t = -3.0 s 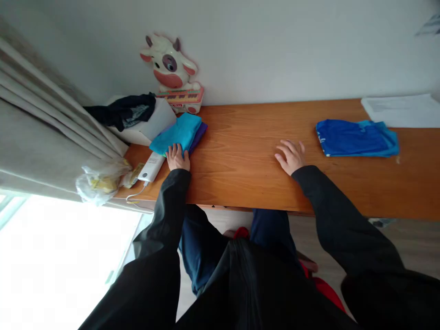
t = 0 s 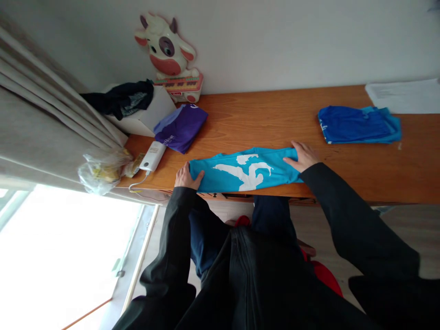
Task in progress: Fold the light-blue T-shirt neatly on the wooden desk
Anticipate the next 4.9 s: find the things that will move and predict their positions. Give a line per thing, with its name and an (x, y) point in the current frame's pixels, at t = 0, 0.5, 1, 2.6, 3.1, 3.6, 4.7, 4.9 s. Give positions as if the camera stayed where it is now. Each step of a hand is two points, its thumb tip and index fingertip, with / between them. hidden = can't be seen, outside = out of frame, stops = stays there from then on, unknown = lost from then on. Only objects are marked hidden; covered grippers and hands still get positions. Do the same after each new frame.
light-blue T-shirt with white print: (244, 171) (254, 158) (253, 166) (260, 138) (255, 151) (255, 156) stops
left hand: (202, 172)/(190, 162) (201, 141)/(197, 140) (208, 177)/(211, 174) (206, 131)/(203, 130) (218, 162)/(218, 160) (212, 172)/(212, 173) (220, 178)/(221, 176) (218, 178)/(219, 176)
right hand: (285, 157)/(290, 142) (300, 141)/(300, 139) (304, 173)/(301, 173) (317, 116)/(318, 114) (289, 162)/(287, 159) (303, 168)/(301, 169) (294, 179)/(298, 178) (296, 181)/(299, 179)

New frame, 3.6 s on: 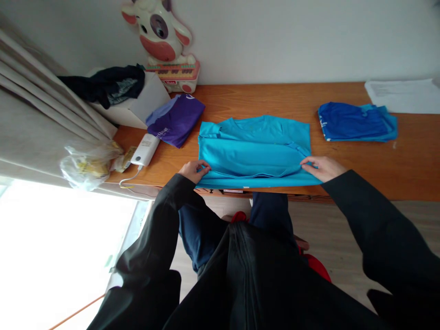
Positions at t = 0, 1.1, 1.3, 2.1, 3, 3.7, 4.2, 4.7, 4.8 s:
light-blue T-shirt with white print: (254, 152) (254, 153) (255, 154) (255, 156) (253, 153) (252, 156) (256, 159) (242, 162) (244, 158)
left hand: (210, 168)/(210, 169) (218, 174)/(219, 171) (216, 174)/(217, 172) (213, 172)/(207, 174) (209, 173)/(210, 170) (213, 148)/(212, 145) (214, 153)/(210, 149) unknown
right hand: (302, 165)/(299, 166) (293, 176)/(297, 175) (295, 178)/(297, 176) (294, 174)/(304, 180) (292, 176)/(293, 172) (297, 149)/(294, 143) (313, 150)/(310, 141) (280, 154)/(286, 139) (277, 151)/(284, 136)

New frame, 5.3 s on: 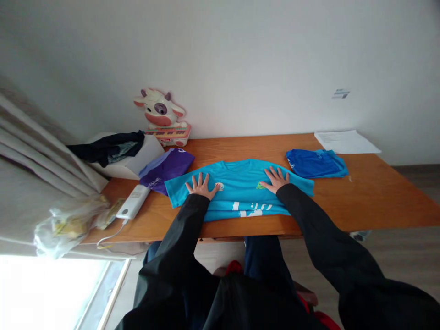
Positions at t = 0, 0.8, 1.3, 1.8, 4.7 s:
light-blue T-shirt with white print: (239, 190) (239, 189) (240, 190) (240, 195) (243, 216)
left hand: (219, 185)/(208, 174) (219, 188)/(211, 175) (216, 213)/(217, 212) (202, 215)/(199, 209) (188, 183)/(181, 177)
right hand: (261, 182)/(265, 170) (267, 183)/(272, 169) (280, 213)/(274, 205) (294, 209)/(297, 209) (292, 166)/(299, 161)

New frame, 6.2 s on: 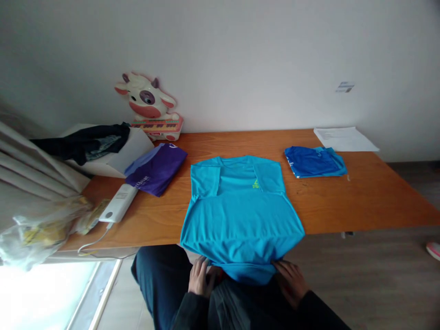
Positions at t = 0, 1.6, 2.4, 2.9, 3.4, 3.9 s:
light-blue T-shirt with white print: (241, 216) (238, 191) stops
left hand: (212, 269)/(212, 259) (195, 163)/(189, 165) (195, 170)/(192, 161) (195, 172)/(194, 161) (187, 186)/(186, 185) (185, 214)/(180, 212)

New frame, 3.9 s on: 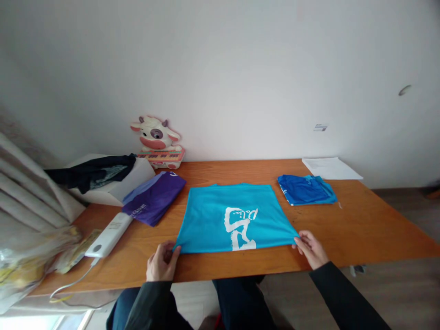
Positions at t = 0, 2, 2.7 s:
light-blue T-shirt with white print: (234, 218) (239, 241) (237, 230)
left hand: (179, 245)/(174, 244) (172, 252)/(172, 252) (190, 216)/(186, 211)
right hand: (296, 236)/(298, 238) (310, 237)/(307, 237) (285, 210)/(287, 211)

